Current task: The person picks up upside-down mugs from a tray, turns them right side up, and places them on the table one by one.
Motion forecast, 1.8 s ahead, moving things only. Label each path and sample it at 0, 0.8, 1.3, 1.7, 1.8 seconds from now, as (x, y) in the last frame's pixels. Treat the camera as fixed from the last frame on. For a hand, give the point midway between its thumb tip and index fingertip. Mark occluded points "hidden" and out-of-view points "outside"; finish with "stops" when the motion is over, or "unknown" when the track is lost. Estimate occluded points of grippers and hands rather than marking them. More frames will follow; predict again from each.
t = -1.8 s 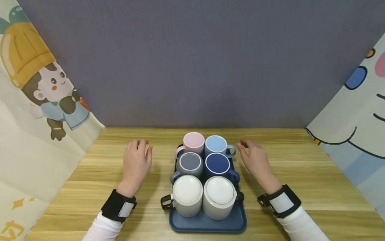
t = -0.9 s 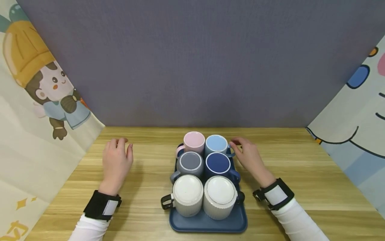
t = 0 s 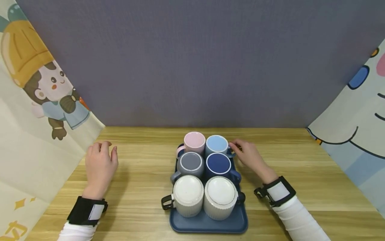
left hand: (111, 148) (100, 151) (94, 153) stops

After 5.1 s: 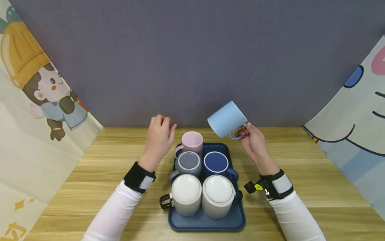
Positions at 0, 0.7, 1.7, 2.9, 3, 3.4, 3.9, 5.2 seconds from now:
light blue mug: (227, 120) (228, 113) (226, 108) (213, 108) (213, 107) (211, 108) (210, 112) (208, 115)
left hand: (174, 124) (188, 124) (209, 129) (211, 124) (210, 123) (207, 122) (205, 126) (204, 124)
right hand: (250, 125) (247, 122) (241, 122) (225, 123) (224, 123) (218, 124) (214, 131) (209, 135)

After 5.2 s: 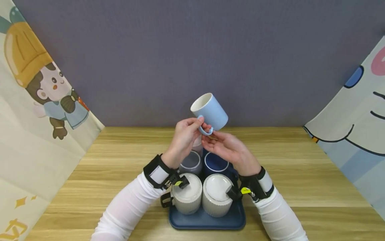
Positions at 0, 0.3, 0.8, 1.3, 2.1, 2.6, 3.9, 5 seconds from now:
light blue mug: (209, 112) (208, 111) (194, 110) (180, 113) (159, 120) (151, 121) (138, 127) (138, 128)
left hand: (206, 121) (204, 120) (189, 118) (174, 120) (154, 125) (146, 125) (134, 129) (134, 132)
right hand: (210, 130) (212, 130) (218, 131) (232, 130) (249, 135) (261, 141) (277, 146) (277, 146)

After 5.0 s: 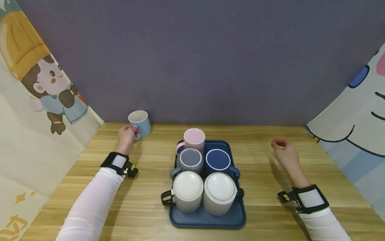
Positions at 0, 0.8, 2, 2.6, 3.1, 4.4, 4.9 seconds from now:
pink mug: (194, 140) (194, 140) (194, 140) (194, 140) (194, 140) (194, 137) (192, 128)
left hand: (135, 128) (147, 123) (172, 131) (182, 141) (185, 144) (185, 142) (182, 132)
right hand: (278, 141) (273, 138) (259, 135) (253, 136) (250, 136) (245, 136) (244, 133)

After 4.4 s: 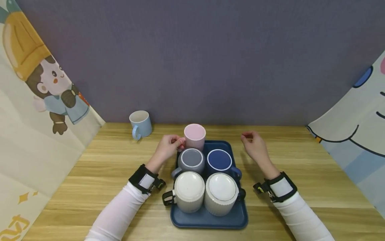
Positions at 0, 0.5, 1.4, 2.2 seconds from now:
pink mug: (195, 137) (192, 128) (191, 113) (195, 103)
left hand: (185, 142) (183, 132) (180, 119) (183, 111)
right hand: (246, 136) (245, 133) (241, 129) (234, 124)

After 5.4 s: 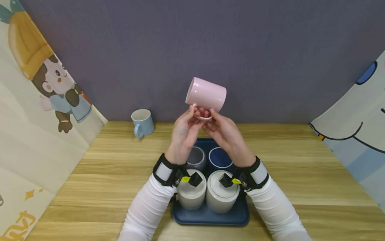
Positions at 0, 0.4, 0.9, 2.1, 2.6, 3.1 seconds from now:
left hand: (195, 107) (196, 107) (200, 110) (204, 114) (201, 115) (182, 116)
right hand: (211, 110) (213, 110) (217, 110) (215, 103) (210, 100) (208, 96)

